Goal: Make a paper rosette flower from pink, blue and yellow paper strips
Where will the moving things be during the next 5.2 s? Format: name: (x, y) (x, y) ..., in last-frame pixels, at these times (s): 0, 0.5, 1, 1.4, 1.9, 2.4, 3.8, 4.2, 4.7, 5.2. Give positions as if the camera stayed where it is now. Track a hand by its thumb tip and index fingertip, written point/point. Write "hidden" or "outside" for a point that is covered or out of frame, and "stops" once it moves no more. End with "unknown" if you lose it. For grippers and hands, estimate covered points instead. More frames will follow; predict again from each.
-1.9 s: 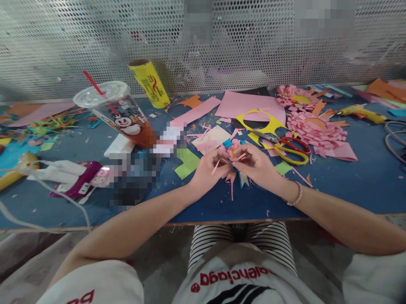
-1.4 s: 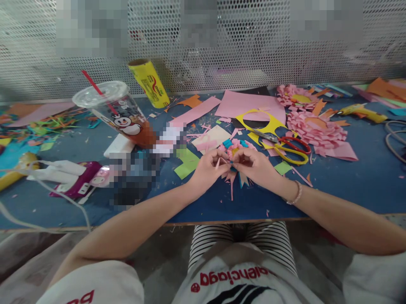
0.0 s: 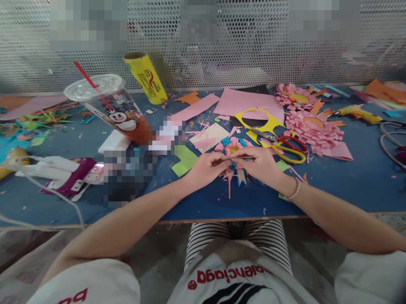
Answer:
left hand: (232, 163)/(230, 169) (229, 161)/(229, 165) (226, 160)/(228, 164) (227, 161)/(229, 164) (226, 163)/(230, 163) (225, 163)/(229, 162) (222, 153)/(223, 152) (225, 153)/(224, 152) (225, 154)/(224, 154) (233, 163)/(228, 150)
right hand: (234, 159)/(229, 159) (235, 160)/(226, 161) (237, 164)/(227, 165) (238, 168)/(227, 166) (238, 171)/(226, 168) (238, 172)/(227, 169) (226, 177)/(226, 147) (228, 168)/(226, 155) (232, 158)/(230, 156) (235, 155)/(232, 153)

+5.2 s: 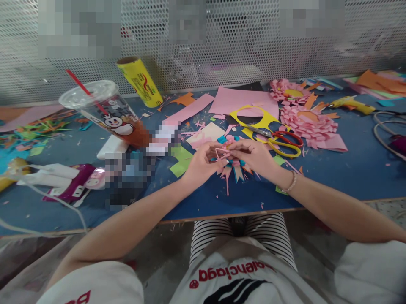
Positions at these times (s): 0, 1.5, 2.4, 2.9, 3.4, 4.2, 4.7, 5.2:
thin pink paper strip: (223, 155) (226, 156) (227, 160) (227, 159) (226, 159) (227, 159) (229, 156) (222, 146)
left hand: (228, 161)/(223, 148) (227, 156)/(227, 157) (226, 161)/(231, 161) (226, 163)/(230, 165) (226, 162)/(231, 166) (231, 164)/(234, 167) (229, 160)/(234, 160) (220, 148)/(223, 146)
right hand: (230, 153)/(227, 151) (227, 159)/(229, 160) (231, 160)/(231, 165) (229, 160)/(237, 166) (227, 157)/(239, 166) (227, 158)/(239, 166) (228, 153)/(238, 156) (229, 152)/(226, 144)

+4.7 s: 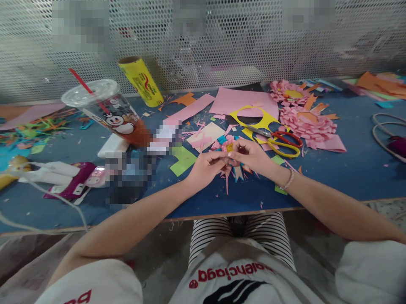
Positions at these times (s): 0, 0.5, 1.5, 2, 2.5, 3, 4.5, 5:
thin pink paper strip: (228, 155) (222, 146) (222, 136) (222, 141) (223, 142) (228, 147) (232, 165) (235, 164)
left hand: (229, 160)/(233, 160) (220, 148)/(223, 146) (215, 139)/(219, 137) (214, 142)/(219, 140) (213, 143)/(220, 141) (213, 133)/(218, 137) (227, 170)/(226, 167) (233, 169)/(228, 167)
right hand: (228, 152)/(238, 156) (229, 151)/(226, 144) (227, 146)/(225, 138) (228, 150)/(224, 145) (230, 147)/(228, 147) (231, 153)/(229, 148) (238, 163)/(235, 162) (250, 173)/(247, 173)

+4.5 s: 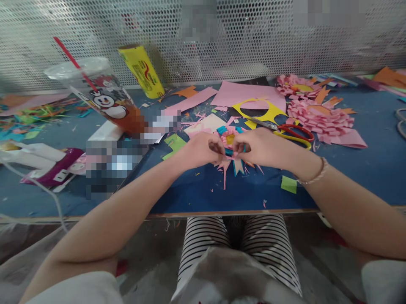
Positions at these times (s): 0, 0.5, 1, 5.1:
left hand: (225, 162)/(224, 158) (232, 160)/(227, 158) (235, 160)/(228, 160) (230, 153)/(225, 155)
right hand: (238, 155)/(235, 154) (252, 167)/(248, 167) (260, 172)/(254, 170) unknown

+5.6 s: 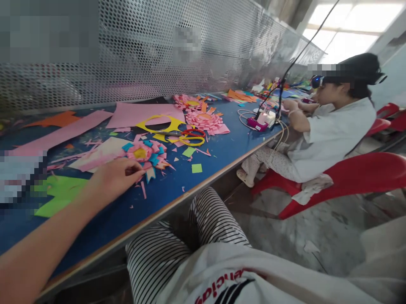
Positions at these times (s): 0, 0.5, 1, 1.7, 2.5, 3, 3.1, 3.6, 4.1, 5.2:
yellow hot glue gun: hidden (190, 50) (172, 141) (173, 150) (172, 158) (173, 157) (173, 156) (173, 156) (171, 156) (169, 158)
left hand: (145, 171)/(141, 177) (144, 175)/(142, 180) (142, 176)/(144, 181) (142, 177)/(144, 182) (144, 176)/(149, 180) (145, 178)/(145, 184) (146, 179)/(146, 184) (145, 179)/(148, 183) (146, 179)/(147, 182) (139, 174)/(141, 177)

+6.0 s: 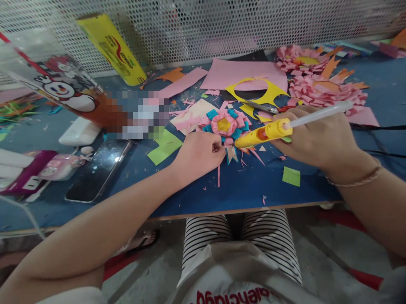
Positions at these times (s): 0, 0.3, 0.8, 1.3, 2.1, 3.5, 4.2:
yellow hot glue gun: (265, 133) (266, 134) (261, 134) (262, 135) (258, 148) (257, 154) (256, 154)
left hand: (220, 148)/(214, 157) (220, 148)/(214, 157) (221, 149)/(215, 158) (219, 147)/(214, 157) (216, 145)/(212, 148) (217, 152)/(221, 155) (219, 152)/(220, 155)
right hand: (269, 136)/(279, 123) (270, 137)/(280, 125) (265, 136)/(274, 127) (267, 136)/(276, 124) (271, 133)/(269, 135) (266, 140)/(265, 138) (267, 139)/(264, 138)

